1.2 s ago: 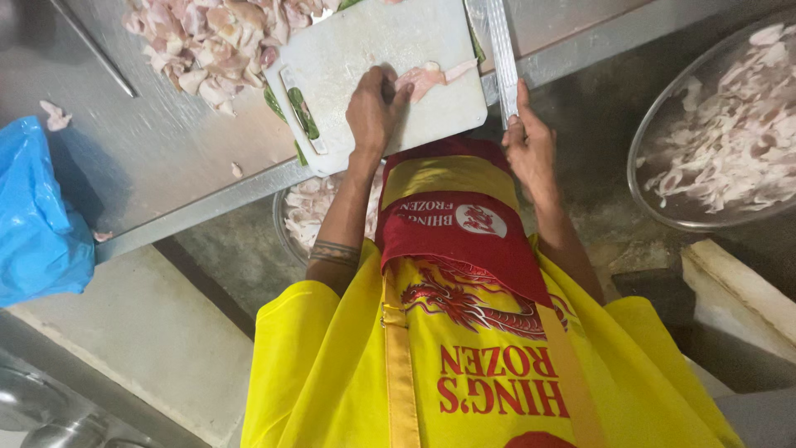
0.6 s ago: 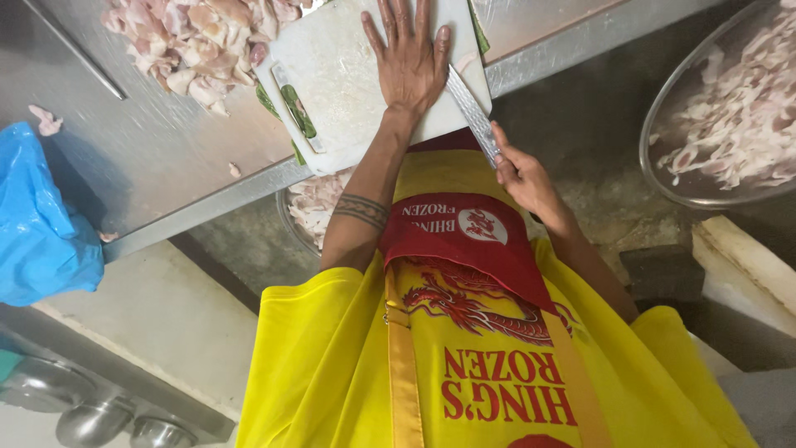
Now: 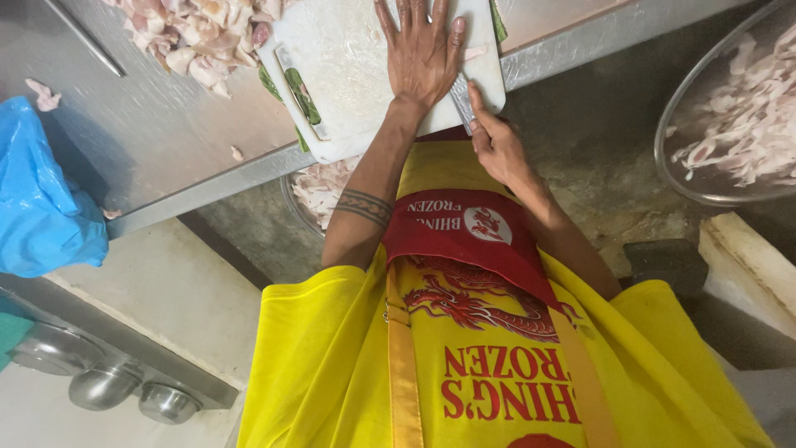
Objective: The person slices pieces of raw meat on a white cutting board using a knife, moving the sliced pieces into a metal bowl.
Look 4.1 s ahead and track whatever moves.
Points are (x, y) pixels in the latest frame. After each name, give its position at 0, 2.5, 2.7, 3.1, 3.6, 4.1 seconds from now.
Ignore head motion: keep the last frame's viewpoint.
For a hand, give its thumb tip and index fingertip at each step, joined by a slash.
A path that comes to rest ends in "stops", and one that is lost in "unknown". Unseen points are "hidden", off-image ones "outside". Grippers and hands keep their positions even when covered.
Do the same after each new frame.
steel kitchen knife: (463, 100) (466, 133) (464, 139) (517, 114) (532, 88) (552, 73)
small pale pink meat piece: (468, 53) (468, 53) (468, 53) (468, 53) (415, 112) hidden
right hand: (471, 126)/(470, 86) (494, 171)/(487, 135) (504, 182)/(493, 150) (539, 172)/(539, 136) (545, 150)/(553, 112) (560, 139)/(573, 99)

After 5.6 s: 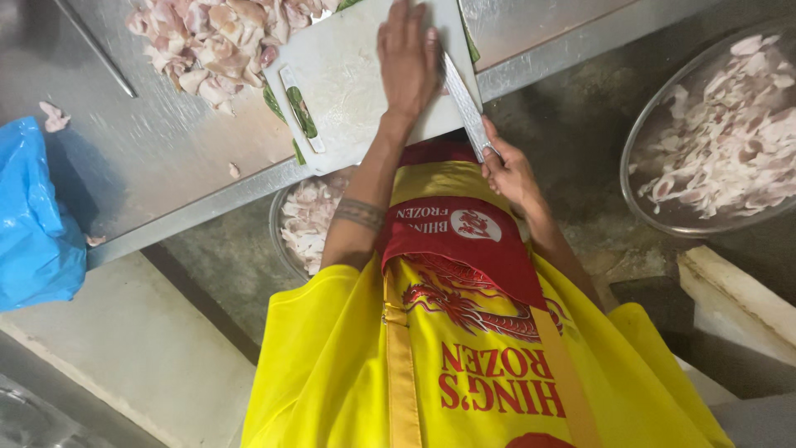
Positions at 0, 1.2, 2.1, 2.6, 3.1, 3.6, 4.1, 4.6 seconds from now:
steel kitchen knife: (468, 112) (450, 114) (447, 115) (440, 118) (446, 140) (499, 98) (494, 83) (508, 82)
long fatty strip of raw meat: (439, 77) (435, 47) (435, 47) (435, 47) (435, 47) (435, 47) (412, 91) (470, 62)
right hand: (485, 153)/(484, 121) (470, 149)/(465, 114) (465, 149)/(459, 112) (458, 149)/(451, 111) (480, 176)/(469, 145) (523, 155)/(523, 122) (511, 138)/(513, 104) (520, 136)/(525, 102)

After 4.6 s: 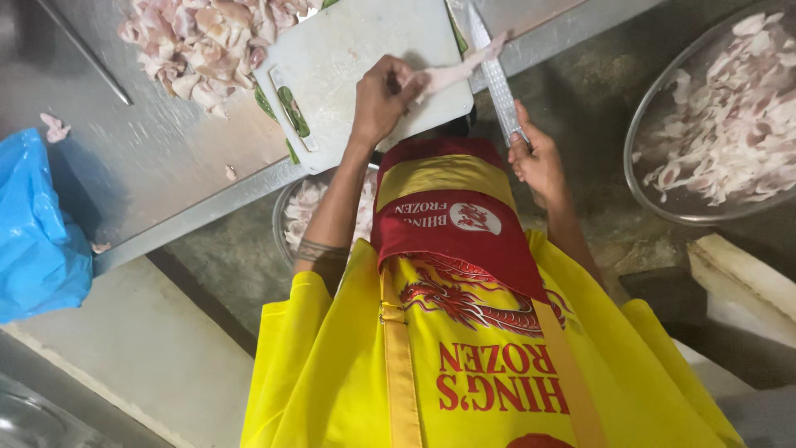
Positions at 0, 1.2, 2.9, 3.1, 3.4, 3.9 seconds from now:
steel kitchen knife: (498, 85) (415, 100) (423, 126) (429, 134) (436, 148) (462, 87)
long fatty strip of raw meat: (448, 73) (384, 16) stops
left hand: (423, 82)/(413, 82) (417, 35)/(408, 13) unknown
right hand: (511, 137)/(515, 104) (422, 113)/(419, 81) (455, 163)/(447, 133) (462, 170)/(451, 140) (483, 185)/(467, 160) (486, 141)/(486, 107)

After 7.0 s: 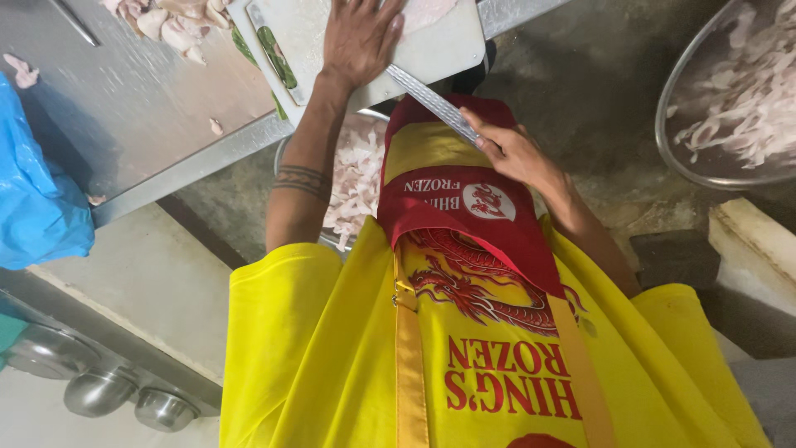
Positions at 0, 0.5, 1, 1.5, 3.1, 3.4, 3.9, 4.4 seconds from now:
steel kitchen knife: (435, 105) (468, 78) (429, 36) (586, 40) (511, 7) (500, 13) (509, 13) (487, 58)
long fatty strip of raw meat: (423, 12) (423, 12) (447, 6) hidden hidden hidden hidden hidden
thick pink chunk of raw meat: hidden hidden hidden hidden hidden outside (444, 5) hidden
left hand: (398, 19)/outside (313, 78)/(298, 50) (395, 34)/(391, 26) outside outside outside outside outside
right hand: (479, 142)/(464, 110) (506, 136)/(500, 96) (482, 118)/(462, 70) (571, 124)/(598, 75) (528, 78)/(535, 30) (523, 83)/(533, 33) (523, 87)/(532, 38) (508, 111)/(507, 65)

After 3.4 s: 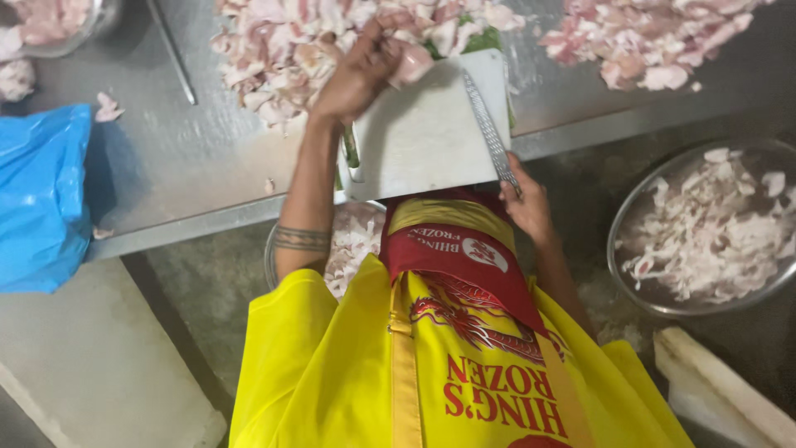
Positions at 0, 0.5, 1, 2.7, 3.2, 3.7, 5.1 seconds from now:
steel kitchen knife: (490, 134) (496, 135) (478, 162) (460, 158) (467, 173) (508, 202) (571, 143)
thick pink chunk of raw meat: (408, 61) (449, 123) hidden (455, 133) (455, 133) (455, 133) (508, 112)
left hand: (401, 58)/(407, 25) (446, 95)/(440, 77) (474, 88)/(468, 62) unknown
right hand: (503, 183)/(512, 151) (503, 186)/(511, 154) (491, 202)/(492, 170) (469, 189)/(473, 154) (486, 209)/(483, 185) (534, 241)/(532, 211) (572, 193)/(583, 164)

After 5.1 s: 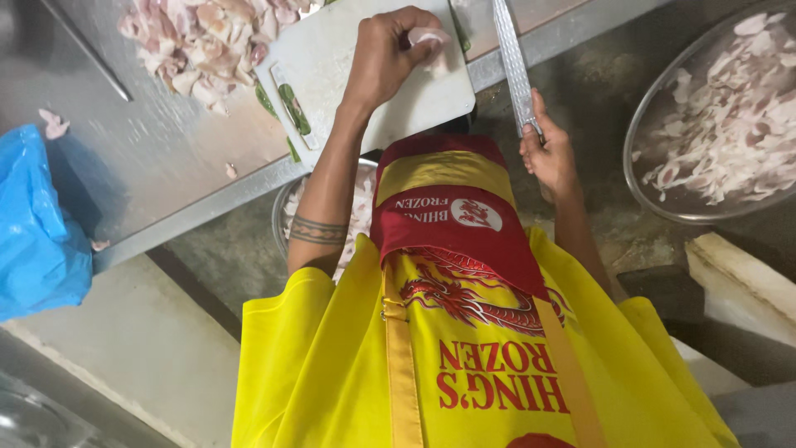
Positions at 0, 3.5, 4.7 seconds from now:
steel kitchen knife: (515, 68) (425, 134) (419, 79)
thick pink chunk of raw meat: (430, 46) (380, 48) (380, 48)
left hand: (429, 40)/(433, 28) (345, 39)/(336, 19) (334, 103)/(341, 79)
right hand: (523, 129)/(533, 92) (461, 171)/(452, 143) (449, 134)/(446, 100)

